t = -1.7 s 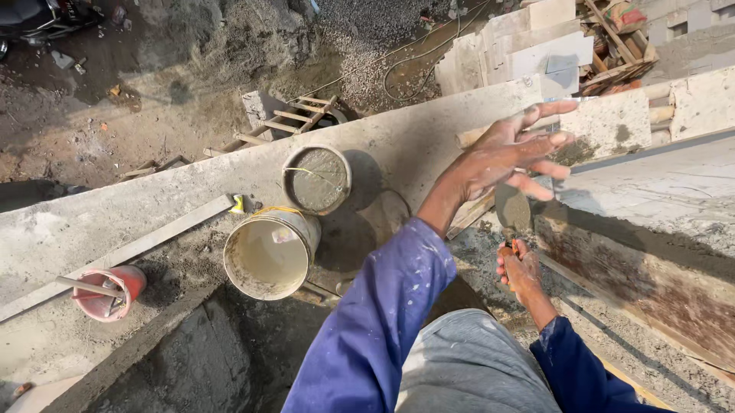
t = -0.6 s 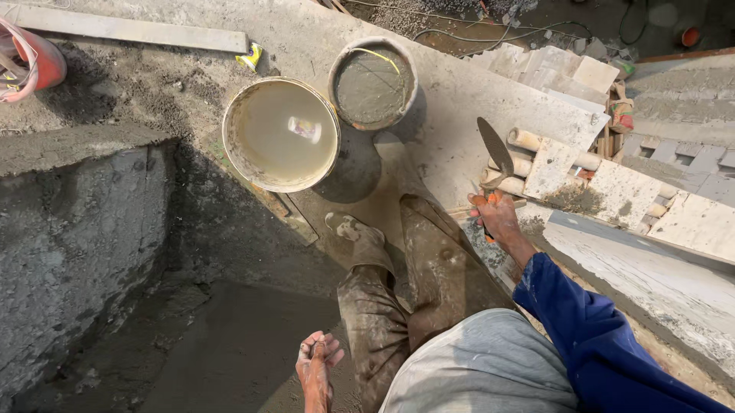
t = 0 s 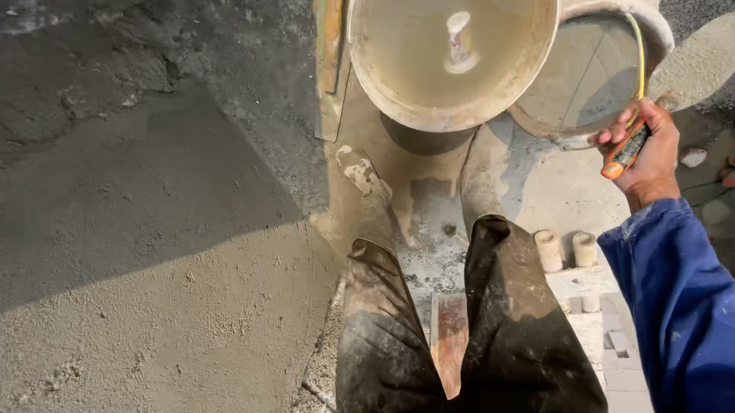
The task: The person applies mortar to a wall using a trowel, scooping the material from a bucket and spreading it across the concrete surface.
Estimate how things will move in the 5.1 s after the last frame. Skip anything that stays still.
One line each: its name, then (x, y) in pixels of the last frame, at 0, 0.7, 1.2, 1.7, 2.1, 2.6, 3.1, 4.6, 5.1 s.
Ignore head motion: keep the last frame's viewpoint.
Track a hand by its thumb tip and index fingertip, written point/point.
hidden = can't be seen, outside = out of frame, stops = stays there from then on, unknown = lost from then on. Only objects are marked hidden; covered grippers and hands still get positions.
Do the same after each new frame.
orange-handled trowel: (678, 87) (483, 204) (244, 144) (226, 105) (232, 143) (342, 136) (330, 81) (313, 104) (262, 117)
small mortar bucket with yellow handle: (586, 71) (374, 212) (204, 190) (220, 127) (216, 122) (248, 105) stops
left hand: (377, 327)/(377, 321) (349, 362)/(355, 358) (332, 354)/(340, 351) (327, 351)/(337, 350) (247, 271)/(256, 261) (291, 94)/(269, 77) (261, 199)/(246, 173) (260, 246)/(262, 235) (143, 200)/(143, 186)
right hand: (647, 101)/(632, 124) (460, 214)/(459, 233) (260, 189)/(266, 191) (248, 144)/(257, 142) (241, 178)/(247, 158) (337, 174)/(353, 168) (330, 106)/(349, 114) (314, 135)/(325, 138) (266, 147)/(269, 151)

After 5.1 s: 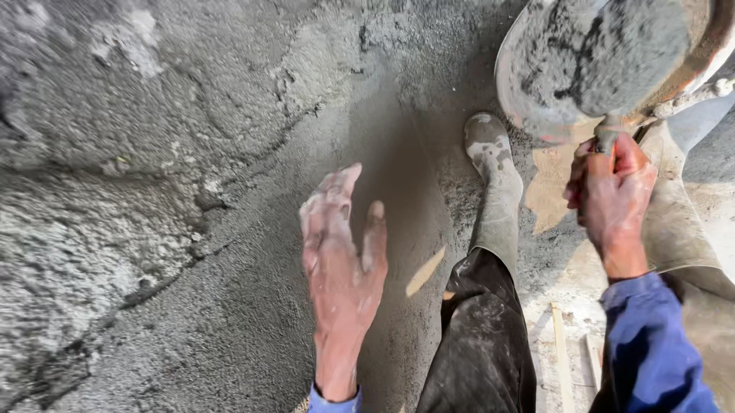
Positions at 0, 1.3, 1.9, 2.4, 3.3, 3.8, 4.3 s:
orange-handled trowel: (617, 94) (570, 76) (425, 101) (369, 92) (338, 78) (352, 150) (579, 50)
left hand: (373, 203)/(348, 166) (405, 229)/(402, 211) (381, 166)/(389, 156) (362, 151)/(371, 142) (351, 161)/(355, 144) (353, 159)/(356, 151) (412, 132)/(414, 117)
right hand: (585, 145)/(576, 152) (534, 134)/(533, 136) (429, 135)/(434, 129) (396, 113)/(398, 114) (365, 103)/(371, 98) (410, 184)/(407, 163) (577, 98)/(587, 103)

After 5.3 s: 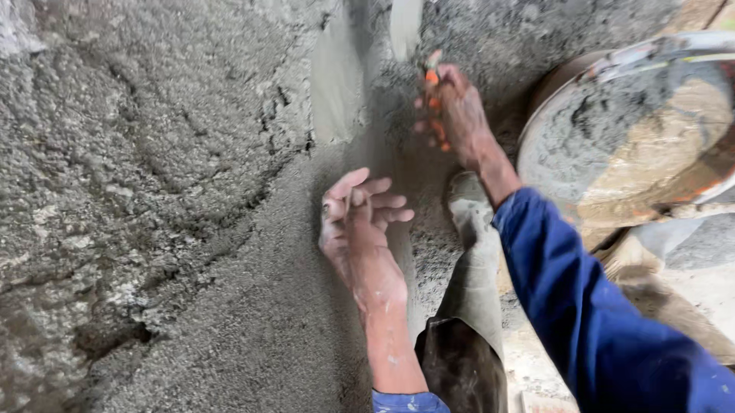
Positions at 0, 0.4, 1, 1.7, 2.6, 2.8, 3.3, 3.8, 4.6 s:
orange-handled trowel: (409, 48) (373, 47) (350, 57) (697, 185) (448, 174) (375, 298) (602, 144) outside (348, 49)
left hand: (354, 192)/(362, 172) (372, 181)/(380, 166) (395, 184)/(396, 161) (447, 228)/(440, 205) outside outside (363, 373)/(334, 338) outside (449, 395)/(446, 376)
right hand: (429, 91)/(431, 90) (407, 67)/(411, 72) (380, 99)/(398, 79) (662, 234)/(667, 237) (438, 288)/(449, 250) (387, 377)/(392, 330) (592, 166)/(603, 172) (637, 241)/(652, 217) (397, 59)/(372, 97)

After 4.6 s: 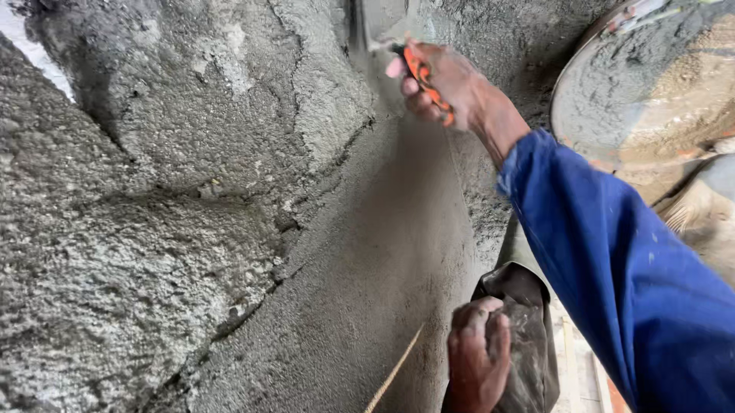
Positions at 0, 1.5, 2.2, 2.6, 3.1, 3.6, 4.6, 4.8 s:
orange-handled trowel: (374, 39) (331, 52) (381, 148) (705, 101) (589, 89) (330, 186) (416, 256) (669, 115)
left hand: (499, 312)/(496, 300) (511, 310)/(504, 306) (509, 309)/(505, 304) (506, 303)/(504, 297) (493, 305)/(497, 302) (389, 412)/(390, 396) (514, 361)/(498, 330) (519, 346)/(496, 317)
right hand: (414, 37)/(399, 72) (392, 81)/(386, 87) (426, 178)/(423, 156) (672, 159)/(689, 156) (602, 136)/(605, 150) (389, 287)/(387, 262) (469, 279)/(462, 263) (645, 177)/(664, 170)

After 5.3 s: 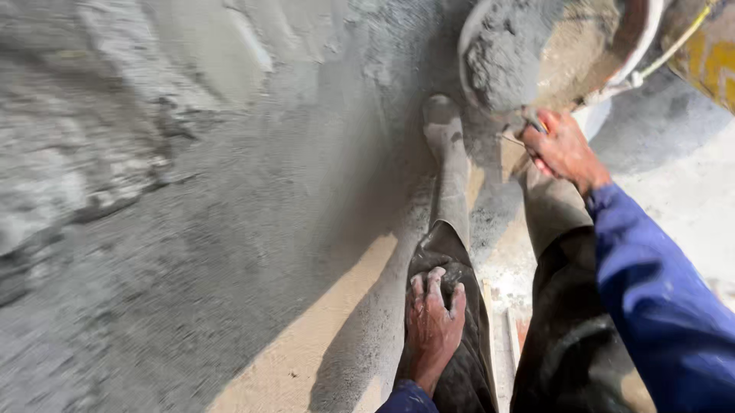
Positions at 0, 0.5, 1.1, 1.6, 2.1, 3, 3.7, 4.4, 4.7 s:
orange-handled trowel: (512, 89) outside (566, 32) (512, 41) (117, 85) outside (512, 16) (110, 53) outside
left hand: (460, 287)/(442, 270) outside (427, 283)/(409, 260) (473, 267)/(451, 251) (454, 270)/(426, 255) (461, 276)/(437, 253) (444, 256)/(421, 244) (454, 281)/(429, 263) (448, 278)/(421, 262)
right hand: (525, 131)/(528, 142) (306, 88)/(316, 85) (544, 68)/(547, 67) (518, 94)/(511, 100) (177, 208)/(155, 169) outside (507, 41)/(509, 54) (173, 180)/(174, 152) (315, 33)/(295, 53)

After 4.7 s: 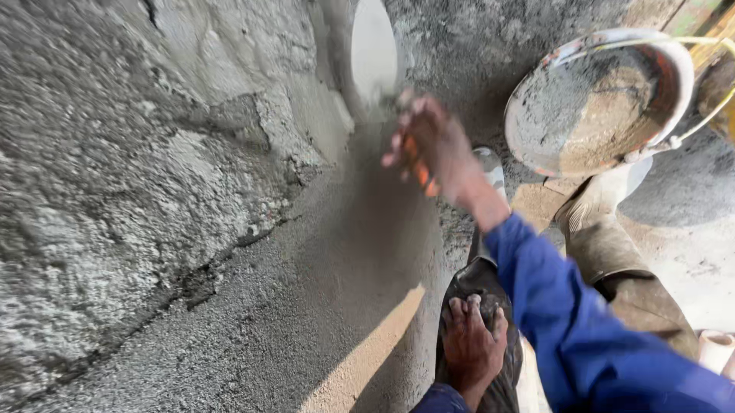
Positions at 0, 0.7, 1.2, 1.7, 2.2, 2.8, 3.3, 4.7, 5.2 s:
orange-handled trowel: (379, 83) (286, 68) (265, 266) (338, 228) (632, 117) (598, 128) (272, 324) (326, 188) (280, 263)
left hand: (500, 314)/(474, 296) (495, 312)/(470, 294) (481, 309)/(458, 293) (496, 309)/(471, 295) (503, 295)/(482, 284) (530, 303)/(502, 288) (526, 304)/(495, 285) (532, 322)/(499, 294) (508, 308)/(490, 295)
right hand: (417, 108)/(398, 120) (334, 82)/(321, 116) (342, 284)/(336, 294) (388, 251)/(386, 269) (614, 145)/(624, 132) (576, 192)/(575, 190) (319, 408)/(331, 381) (367, 232)/(365, 236) (351, 287)/(351, 285)

